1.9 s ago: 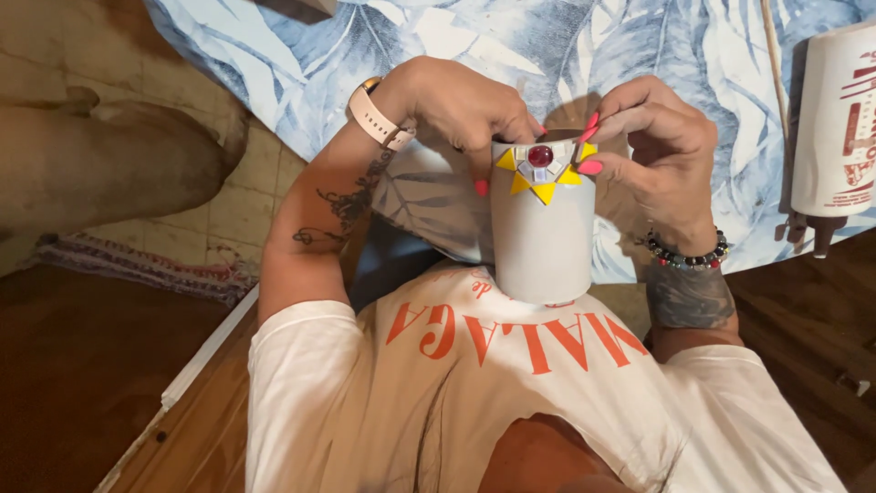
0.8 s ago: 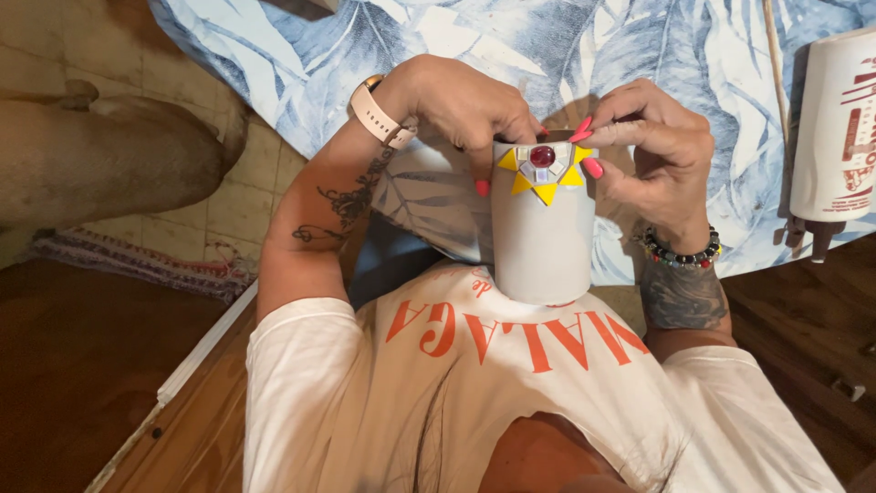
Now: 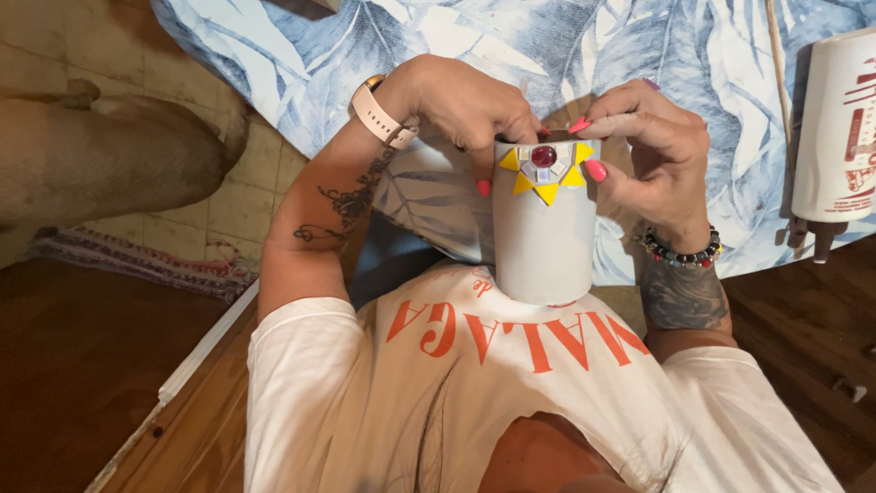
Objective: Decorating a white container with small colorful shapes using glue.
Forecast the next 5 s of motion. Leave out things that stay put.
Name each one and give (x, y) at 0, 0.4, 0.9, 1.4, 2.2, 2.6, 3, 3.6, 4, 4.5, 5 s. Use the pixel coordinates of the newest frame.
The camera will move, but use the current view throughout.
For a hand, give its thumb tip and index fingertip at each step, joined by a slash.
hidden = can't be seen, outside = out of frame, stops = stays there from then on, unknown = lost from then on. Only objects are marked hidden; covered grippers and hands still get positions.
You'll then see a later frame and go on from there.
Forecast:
right hand: (581, 158)/(579, 135) (580, 156)/(576, 139) (580, 157)/(575, 140) (579, 158)/(575, 138) (577, 159)/(572, 138) (579, 157)/(571, 137) (577, 157)/(571, 140) (578, 158)/(570, 140) (634, 154)/(626, 146) (611, 172)/(590, 155) (606, 169)/(585, 151)

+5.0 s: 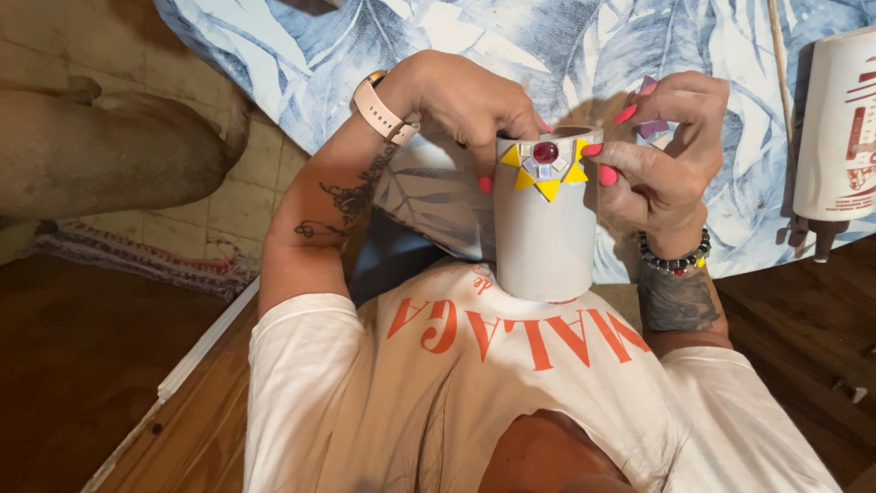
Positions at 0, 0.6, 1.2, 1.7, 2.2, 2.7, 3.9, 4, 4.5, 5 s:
right hand: (607, 165)/(586, 147) (603, 184)/(596, 178) (578, 174)/(593, 169) (572, 178)/(597, 169) (569, 175)/(598, 169) (570, 176)/(598, 171) (569, 198)/(583, 179) (559, 201)/(578, 178) (550, 196)/(569, 173) (549, 196)/(570, 172)

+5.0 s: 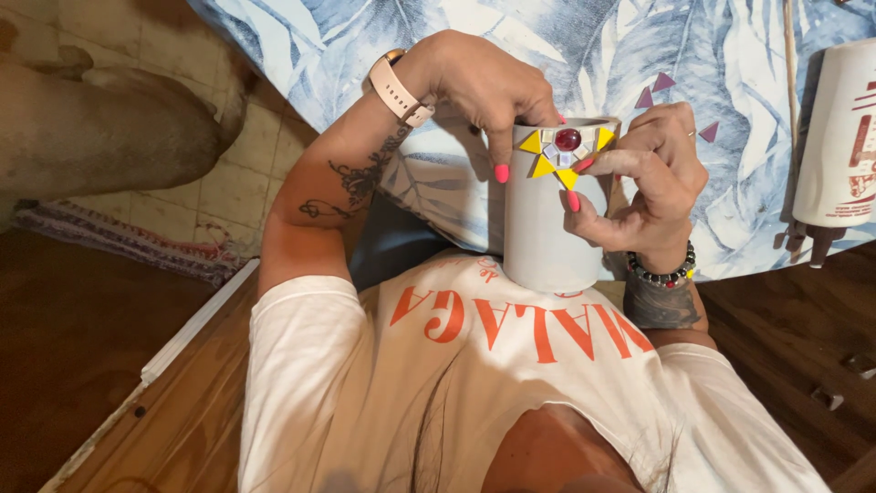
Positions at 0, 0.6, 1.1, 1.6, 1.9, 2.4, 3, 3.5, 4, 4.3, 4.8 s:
right hand: (567, 186)/(590, 163) (598, 172)/(616, 164) (597, 171)/(617, 165) (595, 168)/(616, 165) (604, 173)/(619, 168) (614, 163)/(616, 159) (599, 181)/(598, 173) (595, 183)/(593, 180) (604, 177)/(602, 166) stops

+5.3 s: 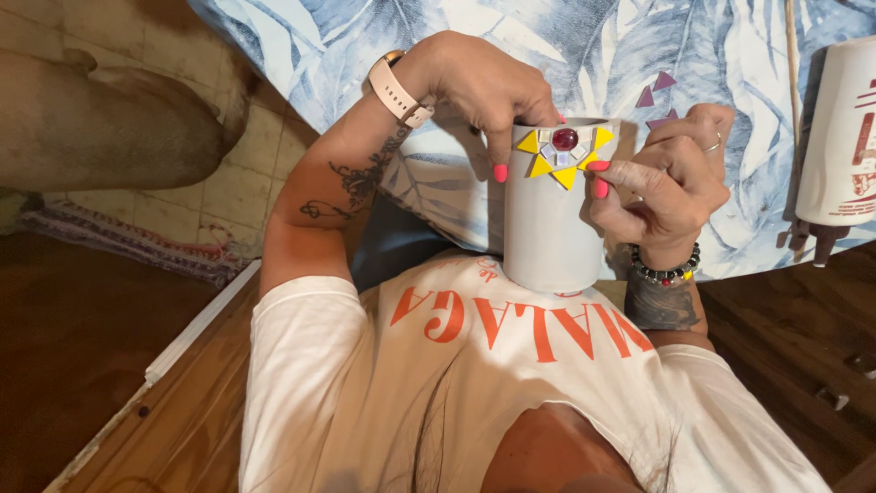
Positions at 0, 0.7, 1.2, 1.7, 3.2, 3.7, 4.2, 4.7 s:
white cylindrical container with sun mosaic: (557, 205) (545, 233) (613, 247) (618, 225) (619, 236) stops
left hand: (503, 179)/(539, 180) (490, 245)/(517, 222) (543, 279)/(542, 261) (558, 267)/(562, 241) (518, 237)/(548, 222) stops
right hand: (601, 173)/(594, 164) (622, 280)/(679, 218) (607, 307)/(668, 213) (636, 292)/(671, 284) (575, 284)/(566, 256) stops

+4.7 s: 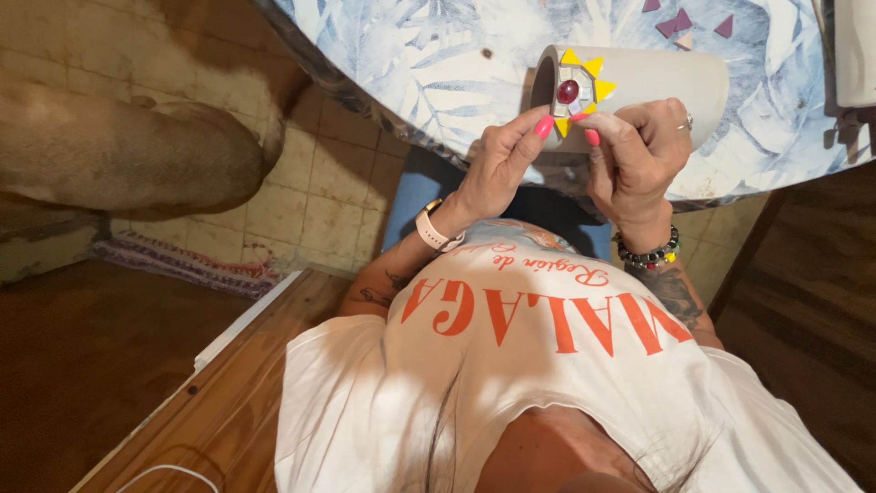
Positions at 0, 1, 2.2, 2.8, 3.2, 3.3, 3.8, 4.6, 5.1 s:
right hand: (590, 132)/(582, 118) (574, 134)/(580, 120) (568, 128)/(580, 116) (570, 129)/(581, 120) (556, 140)/(593, 113) (553, 139)/(592, 113) (554, 129)/(584, 122) stops

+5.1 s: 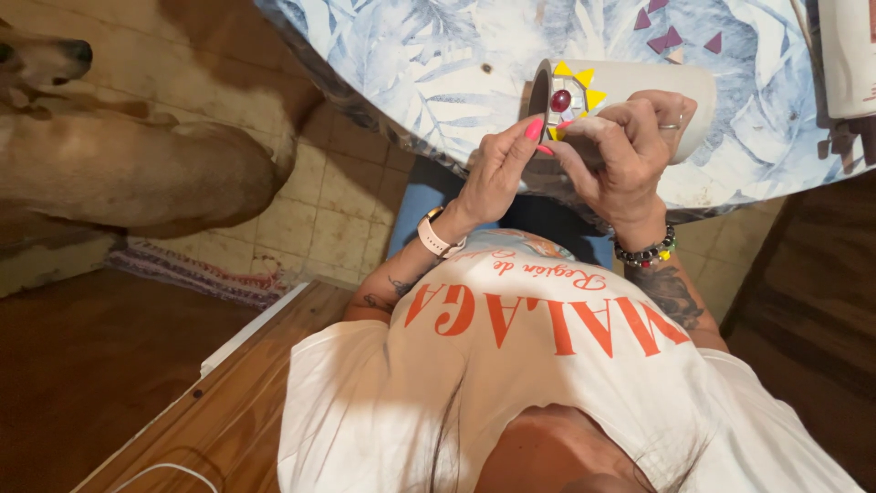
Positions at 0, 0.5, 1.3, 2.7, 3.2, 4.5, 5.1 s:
left hand: (532, 131)/(557, 136) (528, 129)/(554, 122) (537, 126)/(552, 115) (562, 131)/(556, 156) (554, 137)/(556, 143) (543, 145)/(566, 133) (547, 143)/(569, 136)
right hand: (551, 136)/(576, 128) (549, 139)/(573, 126) (552, 157)/(589, 114) (567, 182)/(605, 117) (597, 149)/(616, 144) (573, 141)/(590, 146) (573, 142)/(594, 144)

